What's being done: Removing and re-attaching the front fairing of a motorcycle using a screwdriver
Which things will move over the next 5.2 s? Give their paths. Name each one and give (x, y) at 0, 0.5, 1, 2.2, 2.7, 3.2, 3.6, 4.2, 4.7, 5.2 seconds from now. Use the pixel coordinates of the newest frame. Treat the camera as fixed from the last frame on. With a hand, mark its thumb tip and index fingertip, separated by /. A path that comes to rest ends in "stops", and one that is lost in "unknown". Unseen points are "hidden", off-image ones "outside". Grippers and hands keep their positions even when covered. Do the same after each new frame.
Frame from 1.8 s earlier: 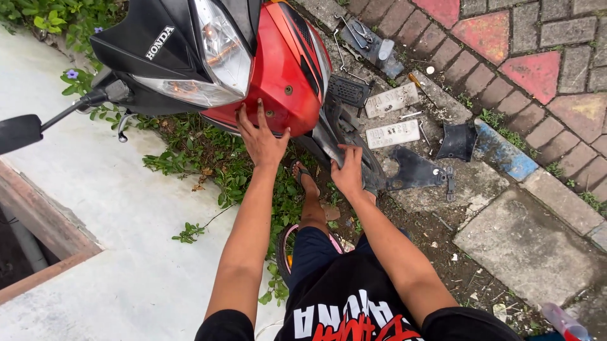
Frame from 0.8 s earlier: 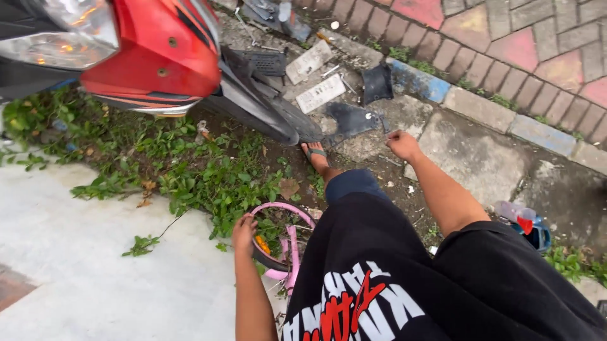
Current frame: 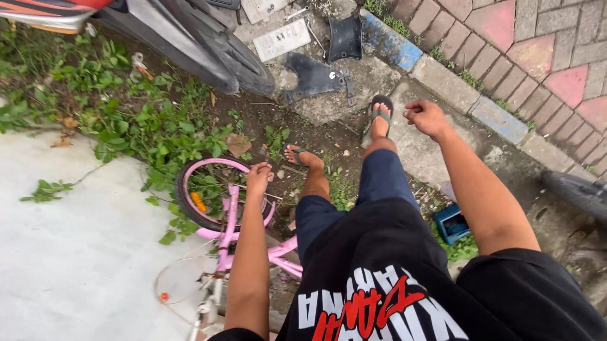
dark metal license plate bracket: (348, 87) (348, 87) (348, 87) (360, 97) (353, 115) (337, 114) (335, 116) (337, 119) (331, 142) (222, 170)
left hand: (269, 167)/(266, 165) (354, 124)/(351, 123) (356, 98)/(352, 97) (361, 109)/(360, 107) (353, 131)/(354, 127) (338, 126)/(339, 123) (336, 128)/(338, 124) (332, 129)/(342, 128) (331, 151)/(320, 152) (238, 187)/(223, 166)
right hand: (406, 114)/(407, 109) (400, 83)/(397, 83) (360, 85)/(360, 85) (361, 96)/(362, 94) (361, 112)/(360, 110) (372, 101)/(375, 99) (352, 124)/(353, 124) (355, 123)/(358, 125) (355, 118)/(355, 118) (375, 110)/(383, 115)

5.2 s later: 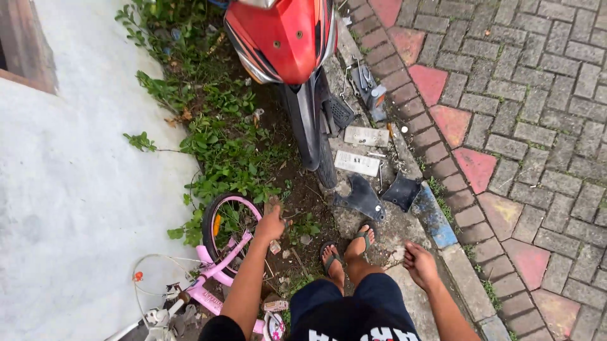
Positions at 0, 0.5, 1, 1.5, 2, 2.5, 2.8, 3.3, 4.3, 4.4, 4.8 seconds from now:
dark metal license plate bracket: (276, 206) (308, 165) (288, 65) (287, 41) (289, 39) (290, 42) (288, 39) (283, 45) stops
left hand: (277, 225)/(277, 204) (293, 171)/(290, 169) (271, 72)/(270, 72) (270, 43)/(269, 41) (272, 45)/(268, 46) stops
right hand: (407, 243)/(412, 250) (454, 210)/(450, 203) (343, 117)/(343, 115) (296, 46)/(298, 44) (296, 48)/(299, 43) (299, 43)/(299, 39) (298, 38)/(298, 33) (296, 41)/(298, 38) (295, 37)/(296, 33) (295, 36)/(295, 33) (291, 32)/(296, 35)

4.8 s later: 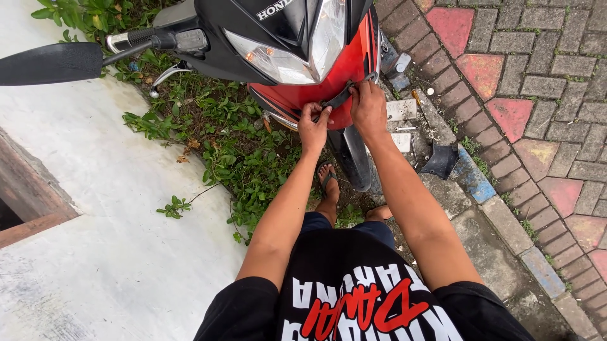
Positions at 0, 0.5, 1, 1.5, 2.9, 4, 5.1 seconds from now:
left hand: (329, 107)/(323, 109) (325, 108)/(321, 108) (325, 108)/(321, 107) (324, 108)/(320, 107) (323, 107)/(317, 107) (320, 116)/(320, 112) (318, 114)/(318, 110)
right hand: (350, 87)/(357, 90) (351, 80)/(358, 95) (351, 83)/(358, 96) (346, 84)/(358, 95) (356, 97)/(355, 101) (334, 113)/(330, 109) (331, 110)/(331, 107)

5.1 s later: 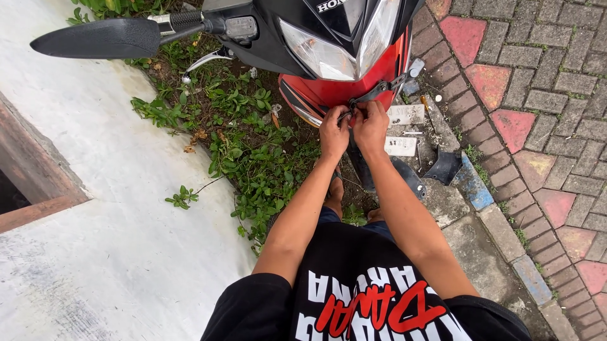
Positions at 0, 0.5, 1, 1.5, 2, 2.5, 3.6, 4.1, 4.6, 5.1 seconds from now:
left hand: (347, 112)/(348, 108) (348, 114)/(348, 109) (348, 114)/(347, 108) (347, 112)/(346, 107) (348, 113)/(347, 107) (346, 112)/(347, 106) (348, 113)/(348, 109) (349, 112)/(346, 106) (363, 106)/(363, 105) (377, 114)/(377, 106)
right hand: (359, 109)/(360, 106) (359, 109)/(360, 106) (361, 109)/(360, 105) (358, 108)/(363, 108) (359, 108)/(363, 106) (352, 102)/(361, 109) (353, 102)/(360, 114) (371, 100)/(372, 111) (402, 141)/(403, 144) (384, 149)/(387, 143)

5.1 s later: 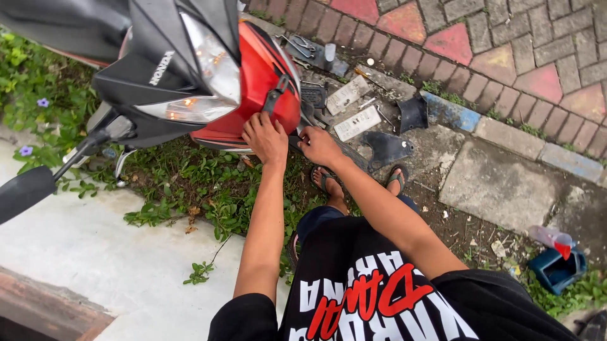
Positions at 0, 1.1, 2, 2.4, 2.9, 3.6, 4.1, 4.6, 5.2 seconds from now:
small silver wrench: (367, 102) (367, 102) (367, 102) (367, 102) (367, 102) (365, 99) (440, 89) (399, 148) (350, 160)
left hand: (274, 122)/(267, 116) (354, 223)/(346, 219) (372, 236)/(366, 235) (433, 155)/(426, 154) (395, 123)/(394, 120) (387, 128)/(387, 126) (427, 122)/(423, 119) (347, 218)/(343, 211) (302, 239)/(301, 230)
right hand: (299, 143)/(301, 137) (518, 194)/(516, 194) (546, 168)/(544, 166) (472, 87)/(471, 86) (377, 102)/(378, 102) (369, 100)/(366, 96) (441, 93)/(436, 93) (401, 149)/(398, 148) (353, 162)/(354, 157)

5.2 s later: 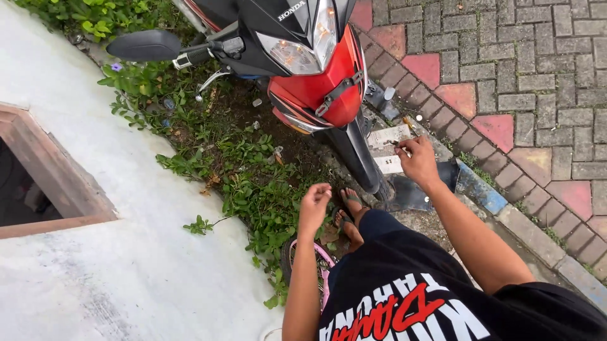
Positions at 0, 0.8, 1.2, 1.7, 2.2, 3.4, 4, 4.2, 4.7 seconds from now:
small silver wrench: (396, 145) (368, 104) (358, 90) (355, 80) (350, 86) (355, 86) (355, 75) (351, 84) (356, 79)
left hand: (330, 193)/(330, 188) (338, 111)/(337, 108) (340, 90)/(342, 83) (336, 92)/(343, 80) stops
right hand: (397, 150)/(399, 147) (367, 125)/(363, 121) (361, 101)/(358, 109) (359, 88)/(360, 96) (351, 98)/(346, 106) (355, 99)/(353, 97) (358, 83)/(358, 82) (351, 97)/(349, 98) (357, 91)/(358, 90)

